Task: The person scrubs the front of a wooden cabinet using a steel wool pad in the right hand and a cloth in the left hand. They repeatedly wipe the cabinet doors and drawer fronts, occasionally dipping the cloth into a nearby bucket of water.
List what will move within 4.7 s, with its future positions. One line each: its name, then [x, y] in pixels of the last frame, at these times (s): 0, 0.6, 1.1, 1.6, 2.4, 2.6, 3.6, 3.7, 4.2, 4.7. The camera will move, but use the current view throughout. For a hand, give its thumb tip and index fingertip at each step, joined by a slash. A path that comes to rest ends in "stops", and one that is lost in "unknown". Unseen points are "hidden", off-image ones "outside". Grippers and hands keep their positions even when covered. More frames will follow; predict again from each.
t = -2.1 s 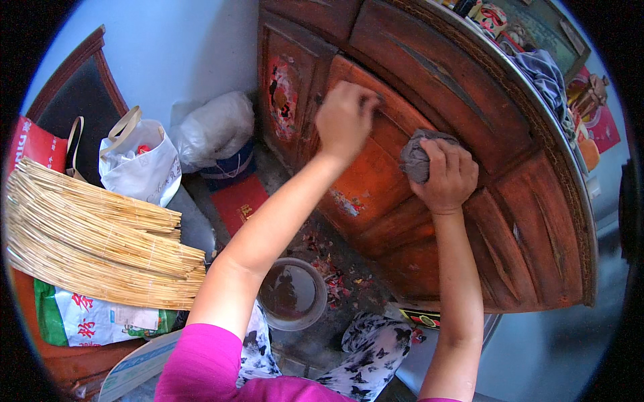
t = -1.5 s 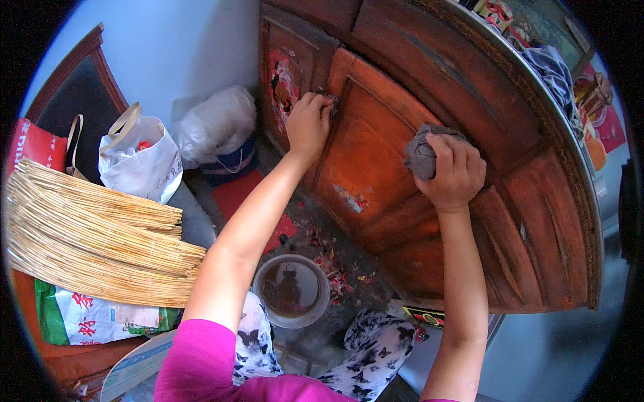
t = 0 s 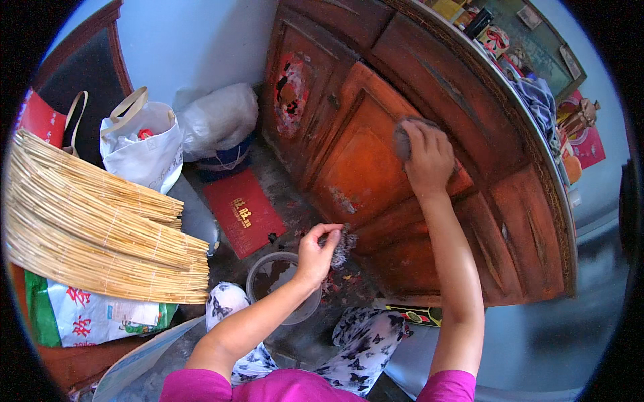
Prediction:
steel wool pad: [341, 246] [334, 236] [338, 242] [336, 237] [341, 240] [340, 237] [339, 239] [340, 238] [342, 247] [331, 236]
gray-brown cloth: [411, 139] [358, 87] [439, 177] [328, 60] [424, 185] [391, 114] [440, 192] [444, 210] [391, 111] [366, 90]
left hand: [340, 231]/[343, 228] [327, 220]/[331, 218] [332, 226]/[336, 225] [332, 224]/[334, 220] [334, 227]/[337, 224] [332, 224]/[336, 222] [332, 225]/[336, 222] [332, 223]/[336, 222] [342, 236]/[340, 230] [331, 222]/[329, 218]
right hand: [414, 136]/[407, 120] [371, 96]/[357, 80] [447, 181]/[436, 159] [351, 61]/[333, 50] [441, 186]/[423, 167] [399, 102]/[376, 81] [452, 221]/[456, 197] [455, 229]/[460, 205] [398, 110]/[392, 92] [386, 102]/[378, 84]

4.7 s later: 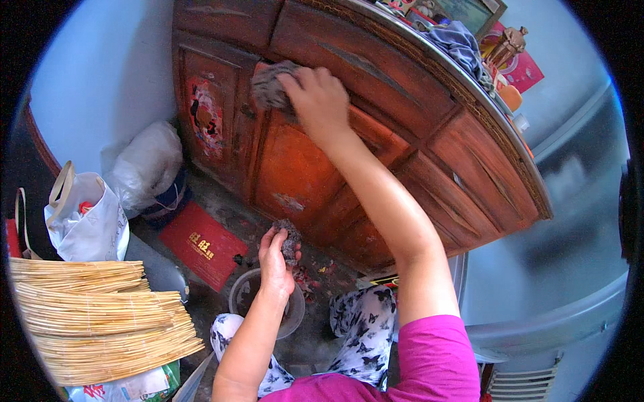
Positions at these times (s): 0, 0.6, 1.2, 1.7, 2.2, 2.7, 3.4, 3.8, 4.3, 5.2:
steel wool pad: [289, 241] [295, 236] [306, 160] [383, 148] [351, 118] [320, 104] [334, 115] [293, 91] [356, 162] [362, 140]
gray-brown cloth: [274, 87] [389, 195] [352, 242] [365, 247] [362, 250] [359, 251] [360, 253] [356, 256] [349, 254] [356, 252]
left hand: [283, 228]/[281, 224] [289, 227]/[286, 214] [316, 163]/[300, 140] [361, 146]/[373, 125] [348, 122]/[349, 106] [320, 110]/[309, 93] [315, 120]/[334, 101] [287, 97]/[286, 79] [345, 159]/[360, 150] [357, 149]/[357, 135]
right hand: [297, 93]/[285, 77] [400, 202]/[406, 185] [357, 240]/[364, 230] [370, 248]/[375, 236] [368, 250]/[374, 239] [365, 251]/[370, 239] [367, 251]/[374, 238] [361, 255]/[368, 241] [353, 254]/[360, 238] [360, 254]/[367, 236]

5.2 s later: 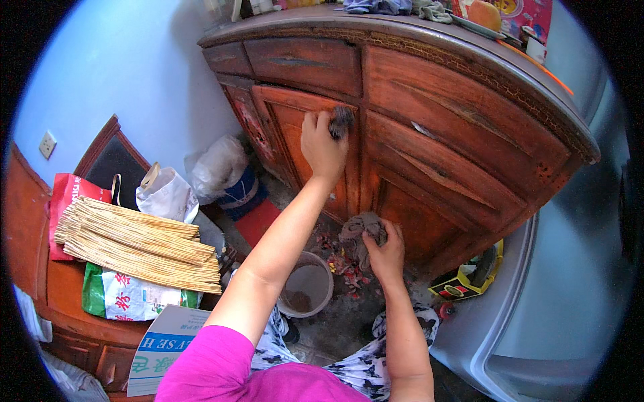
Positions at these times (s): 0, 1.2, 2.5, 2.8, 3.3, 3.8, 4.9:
steel wool pad: [341, 122] [346, 155] [328, 112] [315, 141] [310, 204] [290, 205] [294, 207]
gray-brown cloth: [362, 234] [365, 236] [360, 236] [378, 226] [360, 123] [275, 91] [359, 150]
left hand: [341, 131]/[331, 118] [342, 154]/[333, 144] [330, 115]/[315, 107] [317, 139]/[312, 137] [312, 205]/[309, 205] [289, 198]/[289, 199] [291, 201]/[294, 203]
right hand: [364, 235]/[377, 220] [365, 235]/[380, 221] [362, 236]/[375, 222] [385, 225]/[403, 219] [367, 148]/[359, 126] [268, 104]/[258, 100] [373, 155]/[353, 142]

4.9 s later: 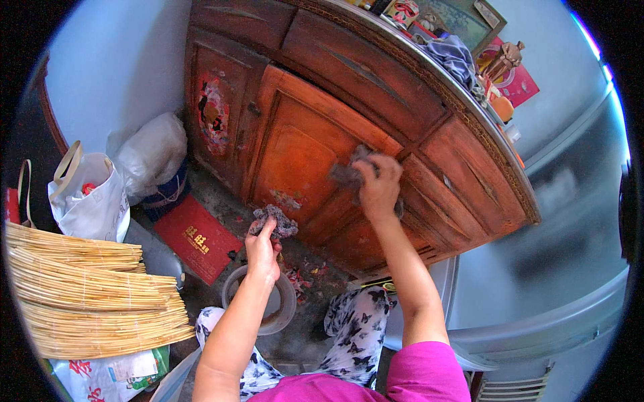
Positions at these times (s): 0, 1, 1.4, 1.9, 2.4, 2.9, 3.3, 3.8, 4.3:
steel wool pad: [274, 222] [304, 210] [403, 97] [365, 59] [317, 28] [324, 33] [360, 71] [284, 30] [293, 19]
gray-brown cloth: [360, 173] [308, 251] [302, 255] [299, 253] [306, 256] [302, 256] stops
left hand: [272, 217]/[270, 216] [287, 211]/[312, 215] [288, 219]/[306, 228] [284, 221]/[300, 227] [298, 224]/[311, 228] [295, 227]/[305, 229] stops
right hand: [370, 179]/[359, 165] [315, 225]/[316, 207] [416, 103]/[409, 79] [386, 56]/[372, 36] [342, 25]/[326, 12] [344, 33]/[328, 18] [383, 73]/[364, 56] [305, 27]/[291, 18] [311, 23]/[297, 15]

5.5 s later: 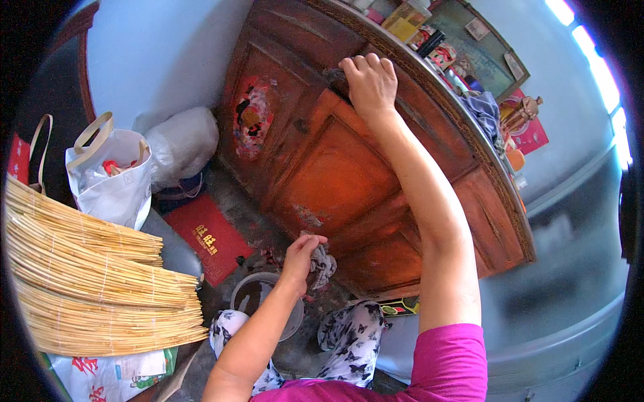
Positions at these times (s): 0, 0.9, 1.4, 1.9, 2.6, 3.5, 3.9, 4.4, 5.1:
steel wool pad: [335, 76] [347, 86] [411, 157] [399, 148] [454, 158] [446, 172] [455, 161] [436, 173] [462, 158]
right hand: [355, 78]/[345, 70] [362, 87]/[355, 78] [425, 161]/[416, 148] [412, 152]/[405, 141] [458, 174]/[459, 158] [442, 176]/[453, 169] [455, 168]/[466, 161] [438, 183]/[445, 172] [461, 169]/[475, 160]

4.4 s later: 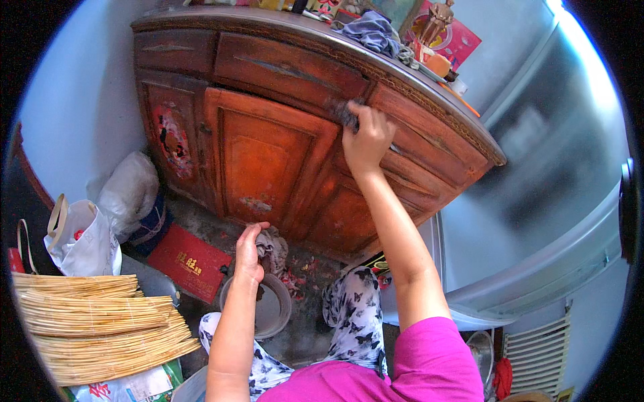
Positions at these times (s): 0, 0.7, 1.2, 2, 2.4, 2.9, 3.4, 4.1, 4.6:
steel wool pad: [343, 114] [362, 87] [357, 96] [224, 48] [317, 75] [228, 52] [302, 78] [312, 83] [238, 67]
right hand: [352, 123]/[350, 108] [368, 97]/[375, 82] [362, 103]/[368, 89] [245, 37]/[238, 35] [342, 73]/[323, 57] [242, 40]/[229, 38] [318, 81]/[301, 64] [329, 91]/[313, 73] [255, 59]/[242, 55]

